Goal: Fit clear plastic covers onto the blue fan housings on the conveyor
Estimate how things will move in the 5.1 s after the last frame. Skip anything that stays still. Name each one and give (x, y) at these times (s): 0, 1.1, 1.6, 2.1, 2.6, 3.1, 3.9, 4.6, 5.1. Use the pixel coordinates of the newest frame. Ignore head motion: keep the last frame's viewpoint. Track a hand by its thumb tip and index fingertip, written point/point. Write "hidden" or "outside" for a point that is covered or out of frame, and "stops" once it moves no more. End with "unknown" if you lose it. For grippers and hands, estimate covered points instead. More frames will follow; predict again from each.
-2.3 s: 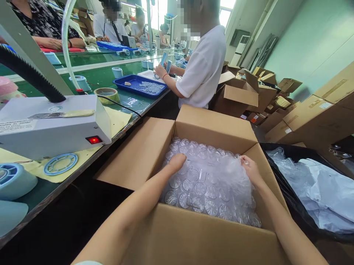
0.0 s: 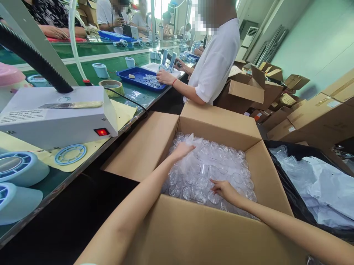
bunch of thin clear plastic bags: (195, 158) (204, 162) (227, 165) (216, 163) (216, 160) (236, 174) (224, 166) (225, 165) (217, 160)
left hand: (197, 146)/(196, 145) (204, 149)/(203, 148) (229, 165)/(231, 157) (213, 153)/(211, 152) (212, 151)/(212, 148) (239, 170)/(236, 167) (223, 161)/(221, 159) (225, 154)/(223, 152) (216, 150)/(214, 149)
right hand: (209, 192)/(210, 192) (221, 190)/(224, 192) (226, 158)/(224, 156) (241, 211)/(235, 201) (235, 178)/(236, 177) (234, 164)/(233, 161) (239, 169)/(240, 167) (245, 196)/(243, 190) (240, 193)/(241, 192)

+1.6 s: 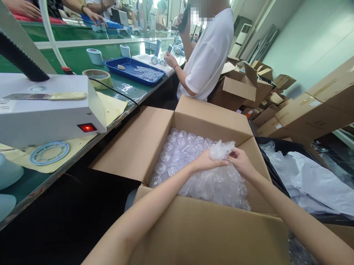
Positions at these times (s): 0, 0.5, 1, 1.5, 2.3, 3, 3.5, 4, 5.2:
bunch of thin clear plastic bags: (220, 162) (210, 160) (210, 157) (229, 170) (218, 162) (218, 162) (211, 157) (221, 168) (215, 172)
left hand: (223, 162)/(224, 154) (207, 150)/(205, 149) (206, 148)/(206, 145) (232, 166)/(229, 164) (217, 158)/(215, 156) (218, 151)/(217, 149) (210, 147)/(208, 146) (223, 163)/(221, 162) (222, 165)/(218, 165)
right hand: (220, 155)/(218, 153) (233, 205)/(227, 195) (227, 174)/(228, 173) (227, 160)/(226, 158) (231, 165)/(232, 163) (237, 190)/(235, 185) (231, 188)/(232, 187) (233, 182)/(235, 182) (222, 148)/(223, 147)

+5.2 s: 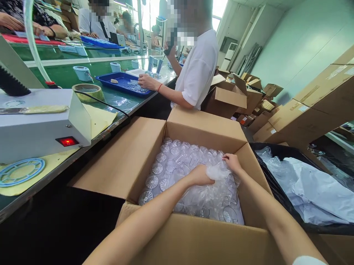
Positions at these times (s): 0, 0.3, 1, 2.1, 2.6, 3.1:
bunch of thin clear plastic bags: (211, 184) (211, 180) (206, 191) (203, 187) (202, 186) (205, 183)
left hand: (218, 176)/(214, 176) (218, 173)/(217, 167) (215, 176)/(212, 179) (211, 174)/(208, 171) stops
right hand: (219, 157)/(220, 156) (216, 162)/(217, 162) (227, 162)/(228, 162) (226, 164)/(226, 164) (209, 155)/(209, 152) (211, 153)/(212, 151)

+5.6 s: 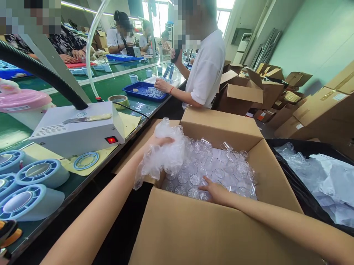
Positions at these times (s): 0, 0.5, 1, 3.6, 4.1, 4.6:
bunch of thin clear plastic bags: (165, 152) (175, 154) (184, 156) (339, 172) hidden hidden
right hand: (204, 197)/(202, 188) (209, 179)/(213, 182) (203, 169)/(201, 167) (323, 169)/(323, 164) unknown

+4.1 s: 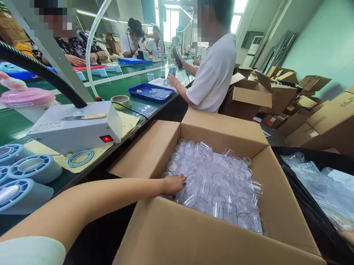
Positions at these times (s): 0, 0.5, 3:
left hand: (181, 195)/(184, 188) (184, 193)/(185, 190) (220, 128)/(213, 132)

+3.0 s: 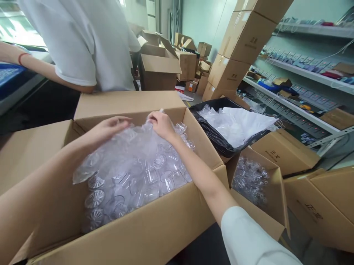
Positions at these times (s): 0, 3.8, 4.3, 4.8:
bunch of thin clear plastic bags: (122, 147) (118, 178) (125, 164) (117, 161)
right hand: (150, 119)/(146, 122) (95, 160)/(97, 158) (117, 139)/(123, 139) (116, 149)/(121, 145)

